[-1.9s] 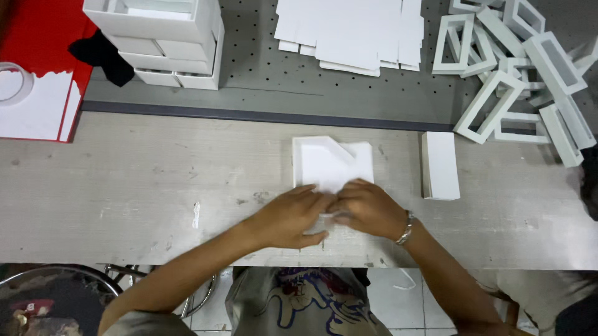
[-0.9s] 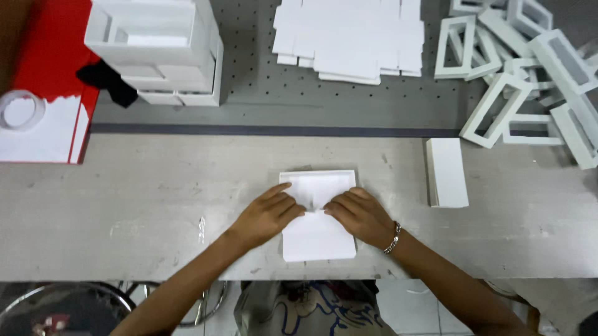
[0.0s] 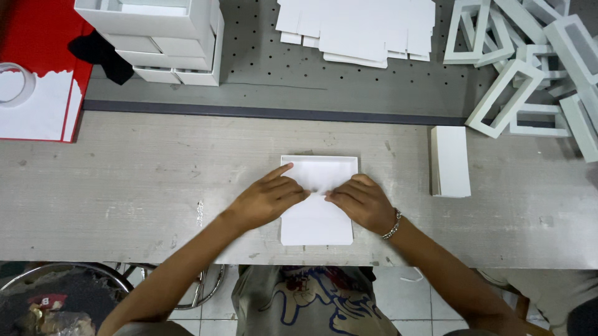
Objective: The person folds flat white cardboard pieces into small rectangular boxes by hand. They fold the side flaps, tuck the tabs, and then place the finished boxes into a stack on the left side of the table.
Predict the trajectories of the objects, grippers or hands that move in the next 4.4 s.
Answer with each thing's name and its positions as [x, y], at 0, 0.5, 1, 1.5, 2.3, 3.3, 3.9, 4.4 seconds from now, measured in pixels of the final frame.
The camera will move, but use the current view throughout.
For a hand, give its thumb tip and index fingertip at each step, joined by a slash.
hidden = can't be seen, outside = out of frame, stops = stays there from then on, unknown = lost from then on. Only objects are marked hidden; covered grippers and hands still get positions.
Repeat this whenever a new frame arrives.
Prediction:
white cardboard box: [318, 198] [318, 198] [320, 179] [319, 175] [320, 175] [314, 167] [313, 159] [315, 161]
left hand: [299, 197]/[306, 196] [276, 211]/[306, 196] [287, 197]/[304, 192] [290, 198]/[297, 184] [284, 184]/[290, 182] [320, 198]/[315, 188] [318, 188]/[317, 185] [318, 189]/[315, 183]
right hand: [330, 199]/[328, 197] [348, 225]/[329, 195] [346, 201]/[334, 186] [340, 194]/[343, 179] [324, 197]/[334, 192] [341, 193]/[338, 191] [341, 186]/[335, 184] [341, 194]/[332, 188]

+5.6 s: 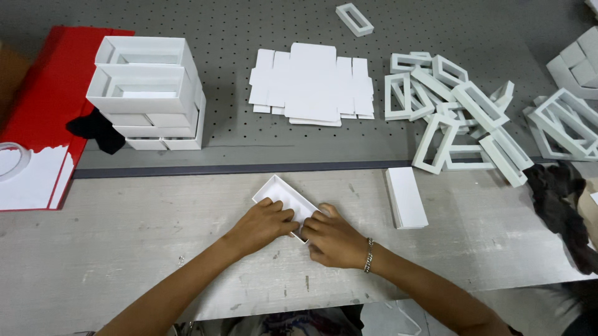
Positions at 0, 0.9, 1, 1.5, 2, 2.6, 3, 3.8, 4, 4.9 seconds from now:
white cardboard box: [290, 207] [296, 209] [297, 207] [305, 219] [296, 211] [293, 210] [293, 212] [291, 218] [294, 221] [294, 227]
left hand: [294, 236]/[288, 230] [276, 235]/[275, 226] [267, 235]/[270, 227] [280, 242]/[280, 245] [278, 240]/[284, 239] [281, 267]/[286, 247] [290, 260]/[290, 240] [272, 244]/[264, 230] [274, 247]/[277, 213] [277, 249]/[281, 217]
right hand: [312, 249]/[308, 241] [317, 226]/[312, 222] [325, 215]/[320, 215] [288, 258]/[294, 252] [295, 248]/[298, 239] [291, 250]/[293, 239] [297, 248]/[296, 239] [313, 238]/[321, 226] [315, 243]/[311, 218] [431, 212]/[437, 207]

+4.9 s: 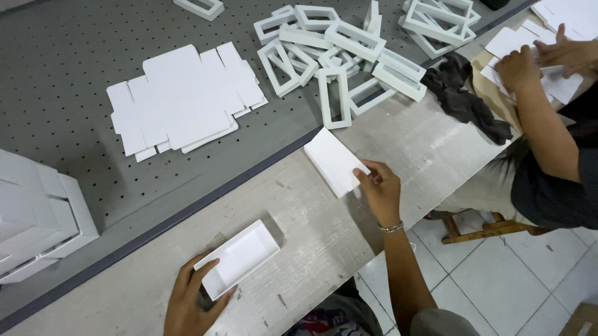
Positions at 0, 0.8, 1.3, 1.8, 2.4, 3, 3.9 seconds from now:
white rectangular insert card: [337, 161] [298, 201] [253, 246] [245, 253] [245, 255] [251, 249] [252, 251]
left hand: [232, 290]/[218, 259] [239, 293]/[207, 256] [237, 300]/[200, 262] [237, 301]/[205, 261] [231, 302]/[207, 266] [231, 276]/[235, 271] [254, 260]/[269, 248]
right hand: [355, 170]/[360, 161] [321, 190]/[329, 195] [258, 229]/[272, 220] [247, 239]/[253, 226] [248, 240]/[258, 229] [273, 251]/[269, 240] [269, 261]/[258, 231]

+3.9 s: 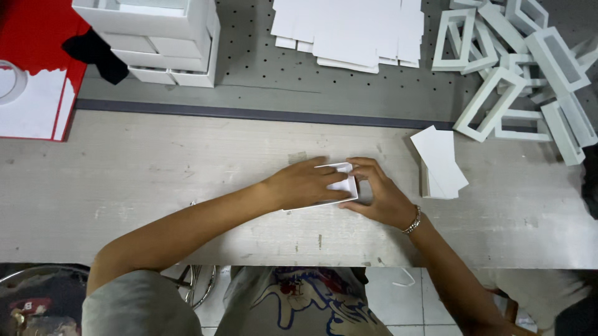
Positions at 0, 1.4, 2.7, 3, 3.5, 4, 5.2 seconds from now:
white cardboard box: [320, 187] [338, 187] [318, 186] stops
white rectangular foam frame: [490, 105] [480, 102] [320, 185] [321, 189] [323, 183] [316, 185] [319, 186]
left hand: [323, 195]/[344, 195] [314, 204]/[319, 192] [292, 207]/[290, 173] [281, 179]/[287, 162] [295, 224]/[284, 158] [286, 213]/[285, 166] [283, 189]/[285, 182]
right hand: [341, 205]/[350, 174] [460, 133]/[465, 123] [346, 202]/[348, 168] [362, 168]/[365, 195] [352, 205]/[354, 163] [346, 210]/[347, 170] [342, 196]/[338, 180]

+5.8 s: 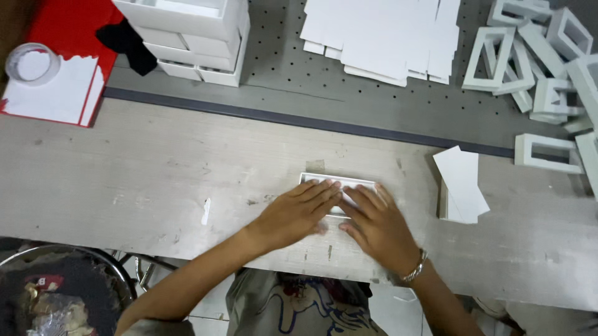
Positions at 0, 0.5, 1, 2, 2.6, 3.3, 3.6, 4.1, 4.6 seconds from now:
white cardboard box: [338, 195] [337, 184] outside outside outside outside outside outside hidden
white rectangular foam frame: [338, 196] [337, 186] outside outside outside outside outside outside hidden
flat white die-cut cardboard sheet: [381, 31] [381, 31] [381, 31] [381, 31] [404, 17] outside [503, 43] [358, 152] [324, 194]
left hand: [325, 231]/[337, 198] [308, 205]/[308, 200] outside [284, 157]/[285, 141] [284, 155]/[283, 145] [360, 99]/[374, 76] [357, 80]/[362, 48] [332, 251]/[338, 185] [280, 230]/[314, 217]
right hand: [341, 226]/[338, 205] [350, 212]/[351, 195] [377, 198]/[381, 188] [381, 76]/[382, 49] [411, 47]/[409, 52] [463, 35]/[457, 40] [461, 104]/[485, 112] [353, 197]/[362, 182] [350, 272]/[356, 238]

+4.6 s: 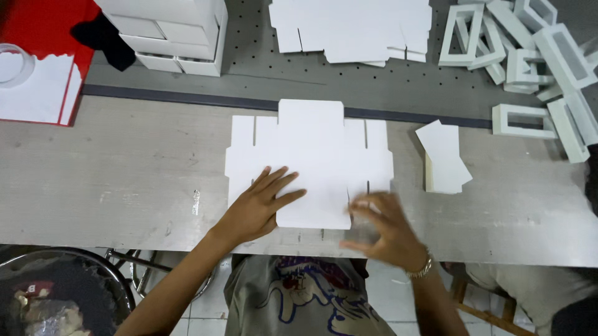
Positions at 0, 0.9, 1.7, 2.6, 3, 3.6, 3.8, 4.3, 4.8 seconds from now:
flat white die-cut cardboard sheet: [310, 166] [316, 158] [313, 160] [311, 164] [314, 161] [313, 156] [314, 153] [312, 157] [313, 159]
left hand: [271, 209]/[304, 193] [293, 172]/[300, 157] [312, 234]/[303, 169] [286, 211]/[296, 206] [292, 193]/[302, 165] [309, 244]/[306, 191] [308, 251]/[304, 189] [302, 201]/[305, 181] [297, 177]/[306, 164]
right hand: [342, 244]/[345, 209] [337, 174]/[356, 154] [337, 201]/[327, 181] [341, 220]/[327, 204] [337, 195]/[335, 180] [300, 233]/[309, 194] [306, 227]/[304, 193] [323, 203]/[322, 179] [329, 179]/[325, 164]

